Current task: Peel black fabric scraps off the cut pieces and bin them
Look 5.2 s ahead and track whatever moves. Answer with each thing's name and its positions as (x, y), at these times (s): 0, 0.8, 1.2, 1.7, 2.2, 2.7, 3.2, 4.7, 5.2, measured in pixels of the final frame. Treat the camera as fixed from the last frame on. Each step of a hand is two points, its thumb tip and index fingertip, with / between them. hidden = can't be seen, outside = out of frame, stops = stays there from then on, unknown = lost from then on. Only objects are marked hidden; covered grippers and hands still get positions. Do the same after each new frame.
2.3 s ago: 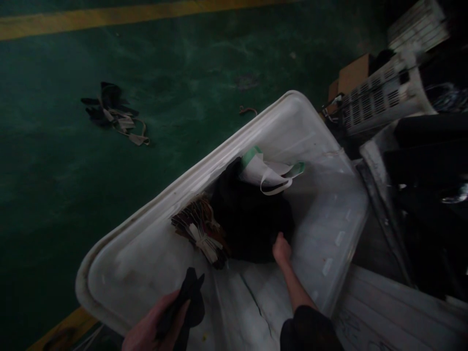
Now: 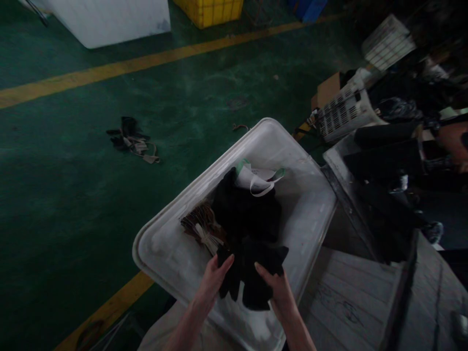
bunch of black fabric pieces: (230, 273) (144, 333) hidden hidden hidden hidden hidden hidden hidden
right hand: (258, 263)/(259, 250) (151, 322)/(167, 286) unknown

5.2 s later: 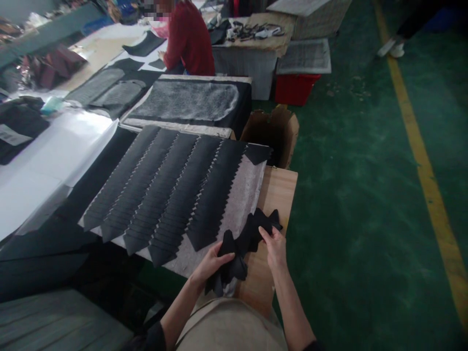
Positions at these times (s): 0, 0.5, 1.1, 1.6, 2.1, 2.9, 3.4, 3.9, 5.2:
bunch of black fabric pieces: (227, 263) (224, 265) (198, 272) (172, 275) (163, 279) (165, 277) (171, 266) (173, 267) (174, 263)
black fabric scrap: (255, 229) (267, 218) stops
pointed black fabric piece: hidden hidden hidden hidden (186, 250) (191, 242) (195, 240) (194, 240) (198, 240)
left hand: (234, 254)/(234, 246) (227, 255)/(227, 249) (202, 263)/(206, 259) (172, 262)/(182, 258) (162, 264)/(171, 261) (167, 263)/(174, 259) (175, 253)/(183, 244) stops
right hand: (263, 225)/(262, 223) (266, 222)/(277, 214) (210, 266)/(216, 273) (185, 268)/(190, 275) (192, 250)/(193, 253) (196, 242)/(196, 245) (197, 241)/(197, 245) (197, 241)/(197, 245) (206, 241)/(208, 246)

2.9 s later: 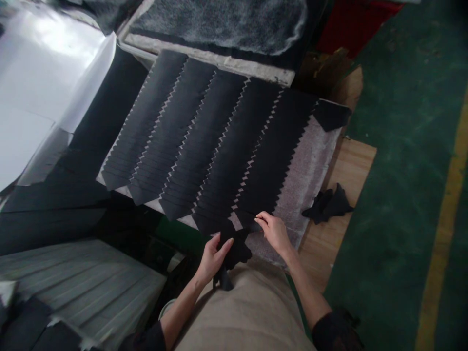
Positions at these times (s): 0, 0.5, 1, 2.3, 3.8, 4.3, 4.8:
bunch of black fabric pieces: (233, 253) (239, 243) (240, 244) (238, 240) (226, 249) (214, 249) (222, 255)
pointed black fabric piece: (249, 217) (253, 216) (254, 216) (256, 216) (247, 229) (247, 232) (245, 227)
left hand: (233, 240)/(234, 235) (242, 231)/(244, 220) (241, 232)/(243, 221) (240, 228)/(241, 220) (230, 238)/(234, 231) (218, 238)/(221, 233) (225, 244)/(229, 238)
right hand: (257, 219)/(255, 221) (257, 218)/(255, 221) (258, 218)/(257, 221) (267, 218)/(269, 224) (251, 246)/(241, 233) (251, 235)/(249, 235) (245, 226)/(248, 230)

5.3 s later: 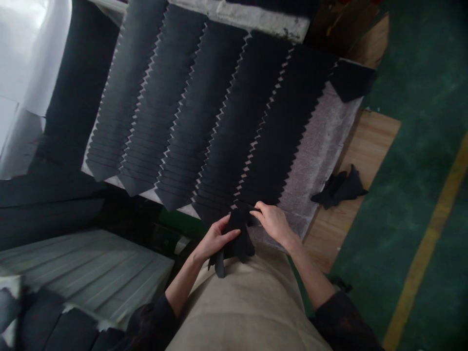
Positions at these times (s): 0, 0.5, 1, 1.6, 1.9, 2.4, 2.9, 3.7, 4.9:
pointed black fabric piece: hidden hidden hidden hidden hidden hidden (242, 237) (243, 232) (248, 222)
left hand: (240, 231)/(242, 217) (244, 228)/(241, 208) (244, 227)/(242, 210) (244, 228)/(244, 216) (247, 237)/(249, 225) (238, 228)/(243, 229) (231, 226)/(236, 227) (235, 228)/(235, 227) (239, 231)/(236, 213)
right hand: (252, 212)/(255, 212) (266, 214)/(268, 220) (270, 211)/(273, 219) (269, 218)/(272, 220) (244, 227)/(255, 235) (253, 224)/(251, 228) (254, 223)/(254, 224) (249, 226)/(251, 229) (251, 215)/(253, 218)

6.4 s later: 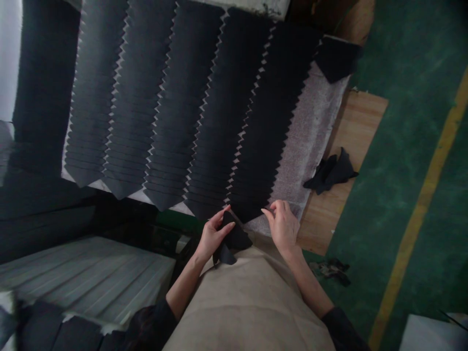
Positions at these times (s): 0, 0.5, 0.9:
bunch of black fabric pieces: (233, 237) (230, 246) (222, 245)
pointed black fabric piece: hidden (238, 229) (246, 223)
left hand: (235, 223)/(230, 207) (235, 228)/(237, 229) (224, 229)/(225, 231)
right hand: (264, 208)/(269, 210) (239, 229)/(244, 235) (246, 217)/(245, 218)

